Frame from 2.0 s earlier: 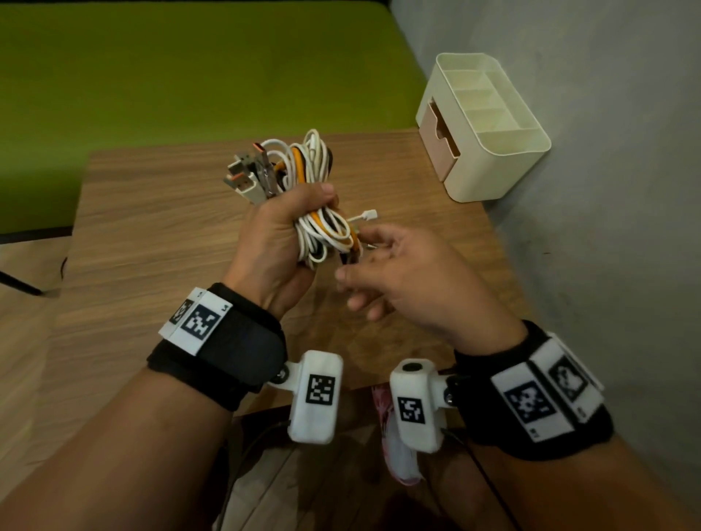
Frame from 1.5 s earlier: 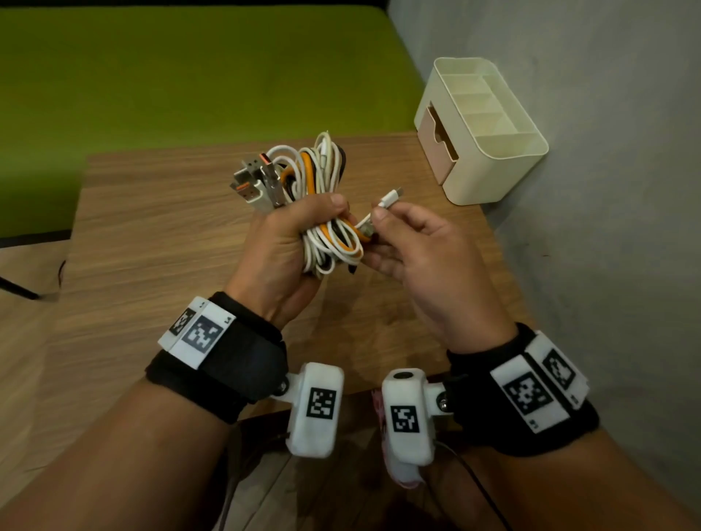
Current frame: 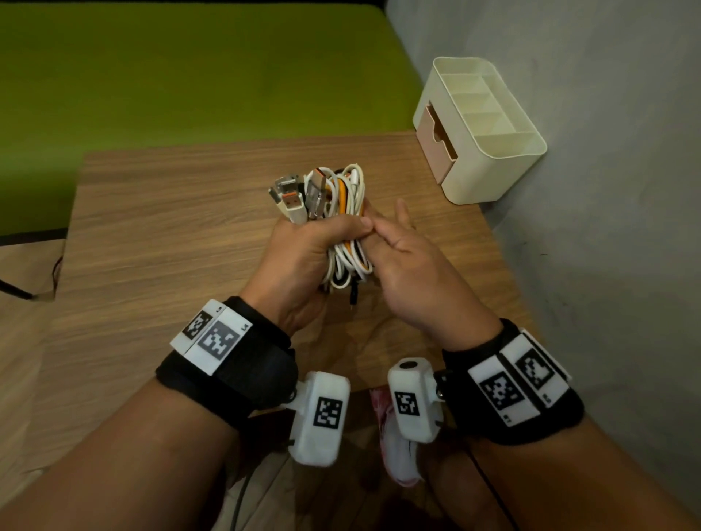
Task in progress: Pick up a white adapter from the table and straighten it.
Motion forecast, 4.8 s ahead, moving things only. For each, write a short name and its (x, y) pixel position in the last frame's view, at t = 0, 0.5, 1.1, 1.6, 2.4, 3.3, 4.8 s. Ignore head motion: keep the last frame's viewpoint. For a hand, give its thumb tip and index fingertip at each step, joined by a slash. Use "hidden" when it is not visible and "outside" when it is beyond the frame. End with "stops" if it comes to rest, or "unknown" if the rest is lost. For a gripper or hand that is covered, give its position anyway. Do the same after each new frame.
bundle of white, orange and black cables: (337, 220) (320, 202) (324, 198) (324, 194) (338, 207) (356, 220) (359, 219)
left hand: (367, 228)/(369, 211) (348, 201)/(348, 203) (350, 198)/(359, 204) (347, 193)/(357, 190) (363, 206)/(365, 191) (387, 229)/(382, 202) (388, 237)/(383, 219)
right hand: (363, 222)/(347, 192) (375, 236)/(377, 228) (360, 251)/(370, 218) (378, 244)/(389, 196) (390, 223)/(389, 193) (395, 222)/(389, 197) (471, 171)/(492, 173)

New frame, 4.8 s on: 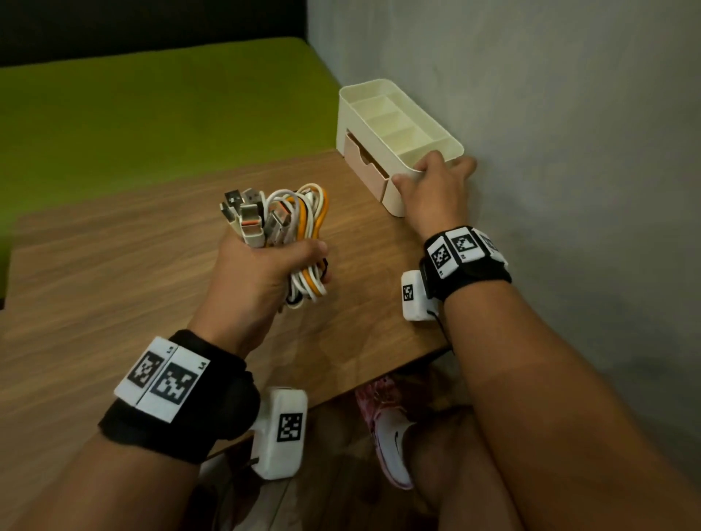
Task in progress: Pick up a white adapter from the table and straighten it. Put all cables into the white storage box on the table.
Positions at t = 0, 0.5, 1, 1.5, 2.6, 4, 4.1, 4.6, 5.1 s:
bundle of white, orange and black cables: (291, 233) (272, 229) (248, 231) (230, 235) (338, 290) (309, 299) (308, 297) (305, 294) (310, 291)
white storage box with compartments: (395, 141) (328, 194) (313, 203) (291, 223) stops
pink storage box drawer: (365, 169) (333, 241) (316, 257) (291, 305) stops
left hand: (320, 245)/(315, 230) (305, 241)/(297, 228) (281, 243)/(273, 218) (268, 246)/(256, 215) (337, 306)/(318, 255) (293, 329)/(296, 277) (294, 326)/(295, 274) (294, 335)/(291, 281) (295, 319)/(293, 276)
right hand: (398, 173)/(417, 173) (381, 223)/(391, 210) (337, 221)/(320, 217) (331, 246)/(331, 242) (354, 334)/(356, 323) (325, 318)/(308, 288) (320, 326)/(308, 287) (318, 318)/(307, 281) (341, 303)/(334, 302)

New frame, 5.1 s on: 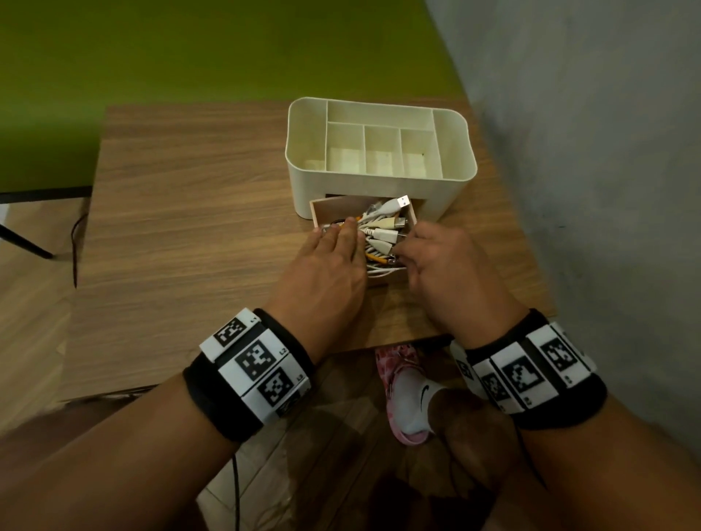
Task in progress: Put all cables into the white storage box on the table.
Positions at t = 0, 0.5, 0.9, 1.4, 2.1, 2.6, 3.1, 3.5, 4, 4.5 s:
bundle of white, orange and black cables: (378, 238) (377, 226) (387, 230) (386, 232) (401, 243) (390, 243) (382, 234) (369, 240) (373, 232) (372, 228)
white storage box with compartments: (380, 157) (380, 157) (380, 157) (380, 157) (381, 176) (384, 175) (384, 175) (383, 181) stops
pink storage box drawer: (361, 230) (361, 230) (365, 223) (364, 226) (383, 244) (382, 239) (383, 245) (378, 243) (377, 239) (375, 236)
left hand: (360, 261)/(364, 219) (373, 260)/(371, 209) (386, 255)/(379, 210) (387, 254)/(380, 207) (392, 256)/(387, 212) (393, 258)/(390, 214) (407, 236)/(403, 150) (378, 274)/(396, 156) (382, 216)/(390, 161) (374, 239)/(371, 181)
right hand: (405, 257)/(398, 254) (387, 255)/(369, 219) (387, 251)/(384, 215) (401, 217)/(391, 190) (430, 195)/(415, 192) (396, 275)/(391, 236) (393, 262)/(382, 242) (390, 262)/(384, 237) (389, 252)/(386, 229) (394, 235)/(393, 230)

